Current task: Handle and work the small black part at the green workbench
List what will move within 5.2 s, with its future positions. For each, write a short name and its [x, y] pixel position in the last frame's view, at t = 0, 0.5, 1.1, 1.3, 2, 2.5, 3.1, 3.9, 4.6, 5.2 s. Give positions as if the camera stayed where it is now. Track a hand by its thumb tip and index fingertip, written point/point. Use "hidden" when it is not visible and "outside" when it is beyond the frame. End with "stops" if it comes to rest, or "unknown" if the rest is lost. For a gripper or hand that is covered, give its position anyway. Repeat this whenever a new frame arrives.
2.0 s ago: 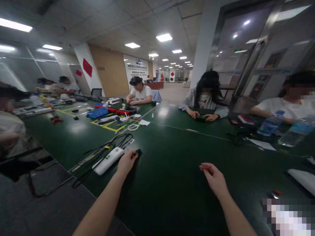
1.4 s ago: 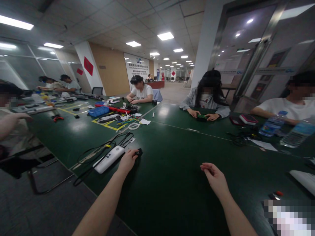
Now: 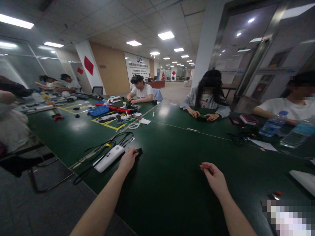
left hand: [136, 154]/[137, 153] [136, 153]/[137, 152] [135, 156]/[135, 150] [135, 156]/[136, 150] [135, 155]/[138, 152] [133, 156]/[138, 150] [136, 150]/[134, 143] [136, 151]/[136, 149] stops

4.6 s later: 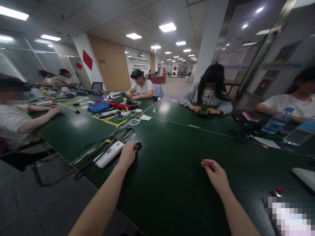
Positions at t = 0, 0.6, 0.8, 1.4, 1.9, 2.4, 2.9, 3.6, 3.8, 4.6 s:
small black part: [138, 146] [140, 147] [141, 147] [142, 148] [143, 149] [143, 149] [143, 149] [143, 147] [143, 147] [144, 150]
left hand: [136, 149]/[136, 148] [137, 150]/[137, 147] [138, 149]/[138, 147] [140, 150]/[140, 147] [141, 149]/[141, 147] [140, 148]/[140, 147] [141, 149]/[140, 148] [141, 145]/[139, 147] stops

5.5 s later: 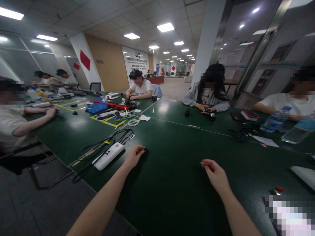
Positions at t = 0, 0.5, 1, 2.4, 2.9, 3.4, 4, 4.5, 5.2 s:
small black part: [145, 150] [145, 150] [145, 150] [143, 147] stops

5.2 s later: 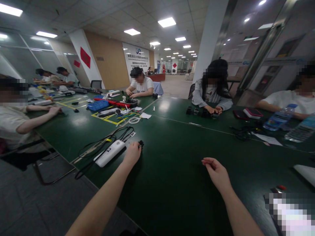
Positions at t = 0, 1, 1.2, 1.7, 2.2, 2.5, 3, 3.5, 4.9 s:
small black part: [141, 144] [140, 144] [141, 144] [140, 144] [139, 145] [138, 145] [141, 147] [142, 146] [143, 156]

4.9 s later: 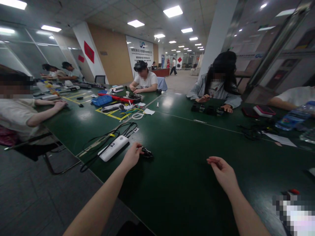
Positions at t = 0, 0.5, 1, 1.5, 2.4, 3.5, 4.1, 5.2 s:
left hand: [141, 148]/[142, 147] [142, 156]/[143, 154] [143, 156]/[145, 154] [143, 156]/[144, 154] [144, 154]/[144, 152] [145, 155]/[145, 152] [145, 154]/[144, 152] [147, 158]/[149, 155]

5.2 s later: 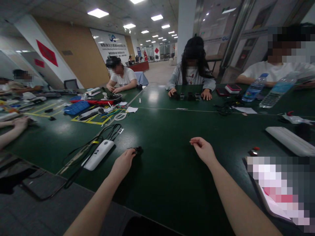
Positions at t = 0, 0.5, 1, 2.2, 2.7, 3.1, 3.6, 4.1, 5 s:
small black part: [138, 150] [137, 149] [137, 150] [135, 151] [134, 152] [133, 154] [134, 153] [135, 153] [133, 150]
left hand: [134, 155]/[136, 152] [133, 150]/[133, 148] [132, 151]/[133, 150] [131, 156]/[132, 152] [131, 154]/[131, 150] [127, 156]/[128, 152] [129, 158]/[131, 154] [131, 156]/[131, 154] [131, 155]/[131, 153]

